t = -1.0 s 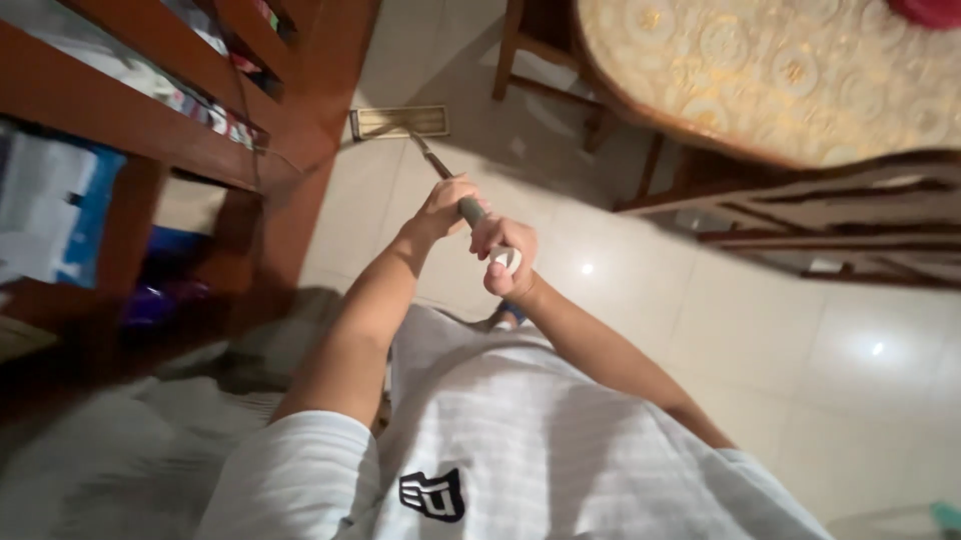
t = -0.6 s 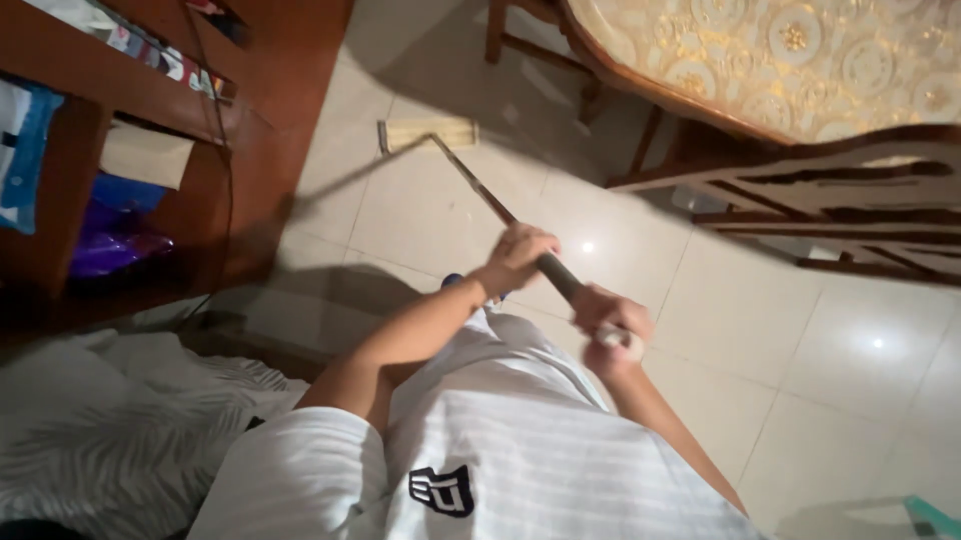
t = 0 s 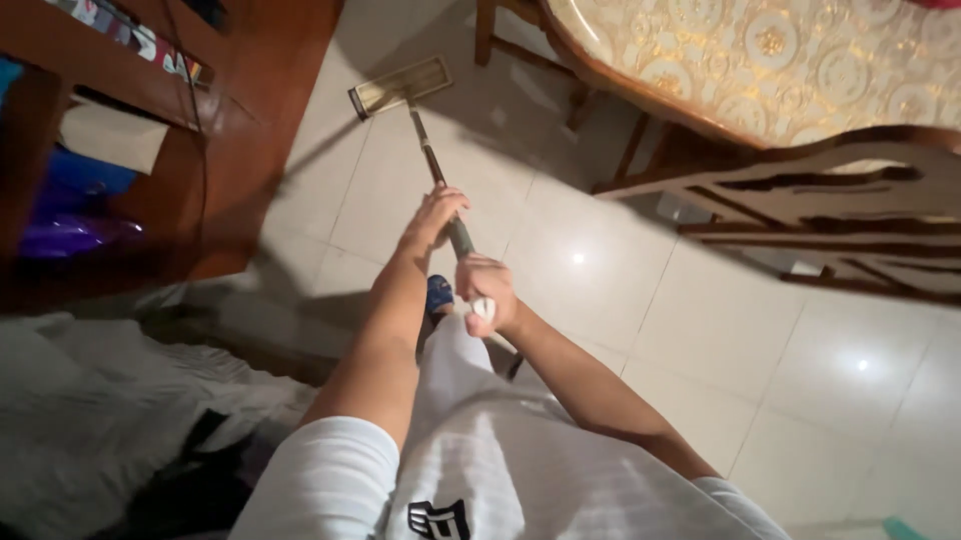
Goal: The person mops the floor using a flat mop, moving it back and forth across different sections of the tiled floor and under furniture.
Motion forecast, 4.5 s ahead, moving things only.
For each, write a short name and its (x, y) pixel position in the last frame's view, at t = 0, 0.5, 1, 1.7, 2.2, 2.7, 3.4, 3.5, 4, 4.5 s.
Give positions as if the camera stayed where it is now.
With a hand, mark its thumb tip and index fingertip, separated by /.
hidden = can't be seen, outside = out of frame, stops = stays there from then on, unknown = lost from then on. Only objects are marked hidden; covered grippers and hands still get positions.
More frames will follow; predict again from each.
flat mop with long handle: (431, 159) (524, 250) (604, 352) (531, 211) (591, 288) (613, 276) (669, 387) (665, 385) (474, 288) (401, 251)
left hand: (459, 214)/(466, 207) (558, 280)/(552, 277) (632, 368)/(625, 368) (556, 237)/(543, 228) (626, 344)/(615, 345) (611, 320)/(611, 319) (698, 404)/(687, 407) (694, 401)/(681, 403) (511, 296)/(505, 295) (435, 268)/(433, 261)
right hand: (468, 312)/(476, 299) (625, 417)/(616, 398) outside/(742, 525) (568, 292)/(574, 300) (683, 427)/(681, 438) (661, 396)/(658, 407) (801, 526)/(793, 520) (800, 531)/(790, 521) (553, 390)/(560, 394) (467, 347)/(464, 340)

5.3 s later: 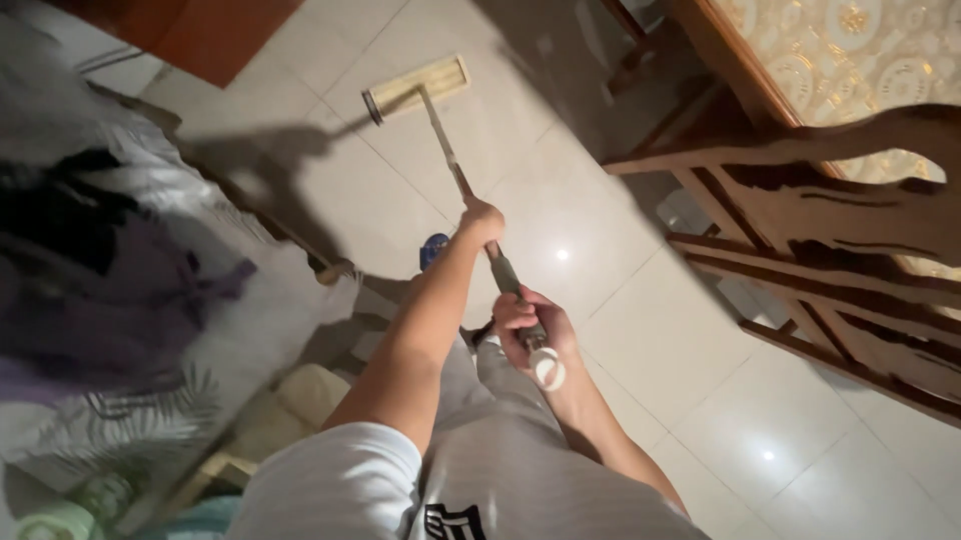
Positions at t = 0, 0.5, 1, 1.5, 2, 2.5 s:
flat mop with long handle: (455, 170) (487, 219) (469, 159) (486, 213) (469, 185) (459, 174)
left hand: (492, 215)/(465, 197) (513, 253)/(494, 238) (487, 203)/(478, 188) (490, 242)/(497, 233) (474, 216)/(475, 206) (466, 210)/(466, 201)
right hand: (525, 289)/(521, 300) (552, 337)/(550, 349) (509, 277)/(501, 287) (533, 326)/(529, 337) (505, 304)/(498, 316) (487, 291)/(481, 304)

